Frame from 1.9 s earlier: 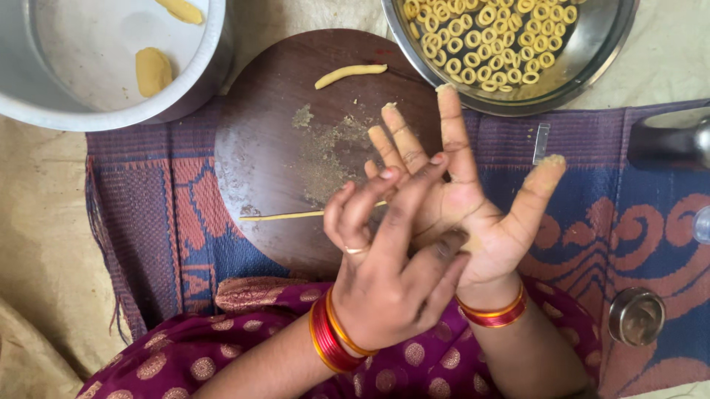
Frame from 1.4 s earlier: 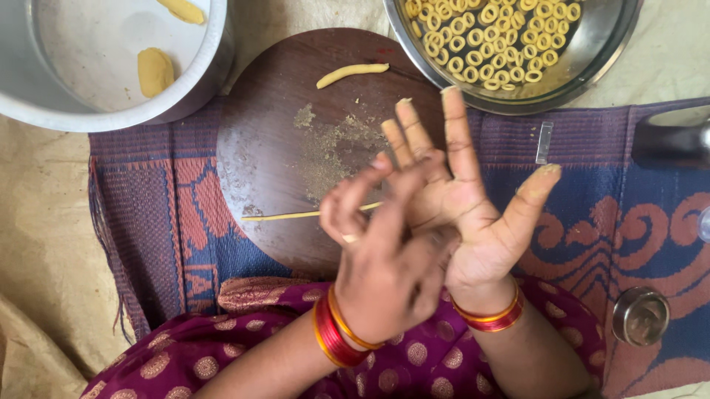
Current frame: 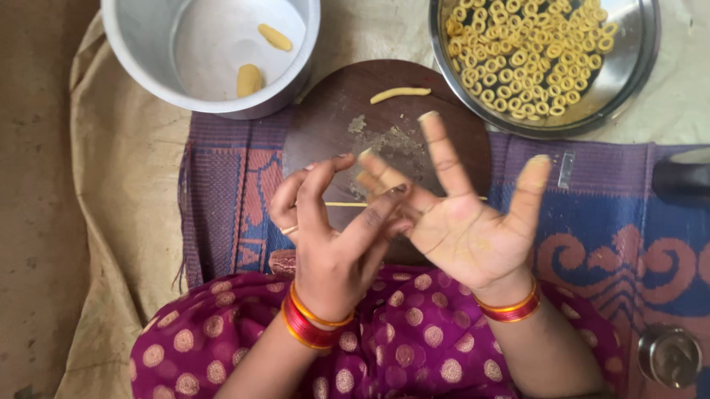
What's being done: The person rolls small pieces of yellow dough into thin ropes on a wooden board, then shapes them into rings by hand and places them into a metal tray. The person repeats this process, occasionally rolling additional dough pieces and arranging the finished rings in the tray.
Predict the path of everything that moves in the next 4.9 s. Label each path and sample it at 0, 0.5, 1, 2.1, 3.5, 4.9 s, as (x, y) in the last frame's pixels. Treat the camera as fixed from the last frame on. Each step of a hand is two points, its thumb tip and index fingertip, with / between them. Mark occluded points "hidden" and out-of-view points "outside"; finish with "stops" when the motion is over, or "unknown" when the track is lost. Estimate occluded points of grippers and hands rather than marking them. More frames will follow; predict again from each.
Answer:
thin yellow dough rope: (357, 204) (357, 204) (357, 204) (366, 192) (345, 161) (320, 181)
left hand: (397, 218)/(394, 193) (401, 226)/(394, 212) (298, 192)/(301, 182) (382, 212)/(385, 204) (337, 175)/(338, 167) (287, 137)/(280, 134)
right hand: (546, 161)/(429, 119) (424, 195)/(374, 157) (432, 200)/(435, 188) (395, 210)/(394, 199) (406, 196)/(395, 190) (335, 199)/(340, 158)

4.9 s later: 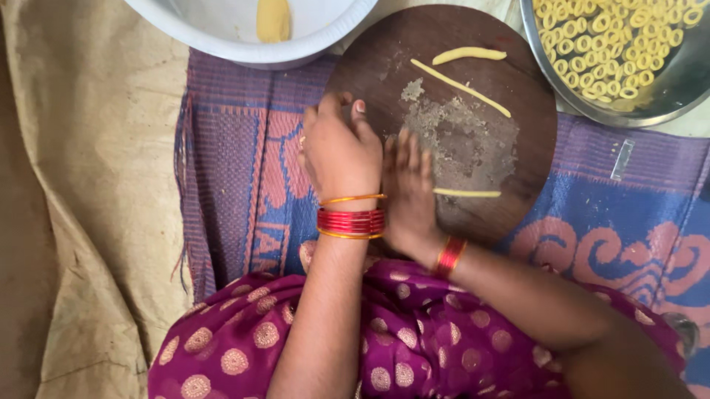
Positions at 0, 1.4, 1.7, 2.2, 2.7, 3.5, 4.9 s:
thin yellow dough rope: (444, 192) (456, 145) (444, 196) (456, 139) (422, 191) (450, 132) (493, 52)
thin yellow dough rope: (461, 86) (461, 86) (461, 86) (461, 86) (461, 86) (461, 86) (467, 103)
left hand: (359, 107)/(345, 101) (361, 158)/(351, 131) stops
right hand: (381, 180)/(396, 132) (429, 121)/(451, 64) (446, 216)/(458, 162) (471, 118)/(495, 69) (424, 221)/(431, 167) (485, 146)/(486, 131) (478, 110)/(479, 101)

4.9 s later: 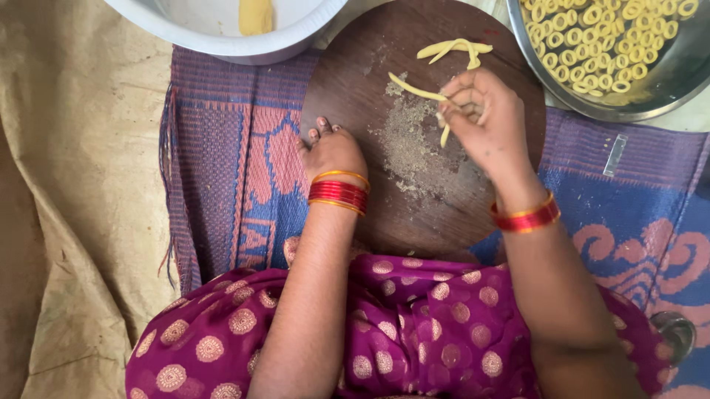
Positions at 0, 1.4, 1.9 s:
thin yellow dough rope: (437, 98) (436, 143) (435, 168)
right hand: (447, 104)/(448, 95) (443, 116)/(463, 64) (453, 163)/(468, 117)

